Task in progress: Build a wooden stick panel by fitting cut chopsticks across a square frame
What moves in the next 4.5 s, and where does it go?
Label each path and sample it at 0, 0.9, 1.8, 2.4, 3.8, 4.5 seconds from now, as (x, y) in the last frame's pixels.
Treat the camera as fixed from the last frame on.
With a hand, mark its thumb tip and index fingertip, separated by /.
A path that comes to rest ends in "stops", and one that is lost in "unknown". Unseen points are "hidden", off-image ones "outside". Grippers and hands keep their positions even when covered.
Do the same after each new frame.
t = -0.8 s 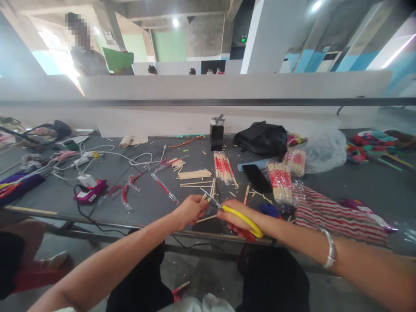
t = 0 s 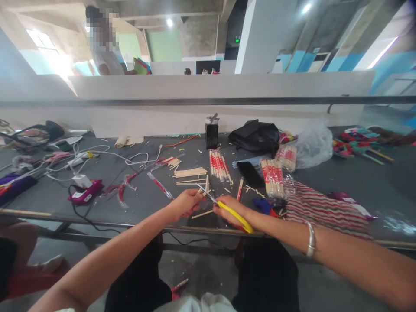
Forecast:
yellow-handled scissors: (225, 208) (225, 207) (223, 207) (225, 206) (232, 203) (241, 232)
bunch of cut wooden chopsticks: (201, 194) (200, 193) (199, 193) (202, 193) (194, 188) (179, 191)
left hand: (208, 194)/(206, 202) (208, 193)/(205, 201) (208, 195)/(205, 203) (206, 195)/(201, 203) (198, 186)/(203, 194) (184, 188)/(184, 190)
right hand: (213, 211)/(217, 214) (217, 207)/(218, 212) (216, 208)/(216, 213) (216, 206)/(217, 212) (218, 203)/(218, 203) (226, 221)/(223, 215)

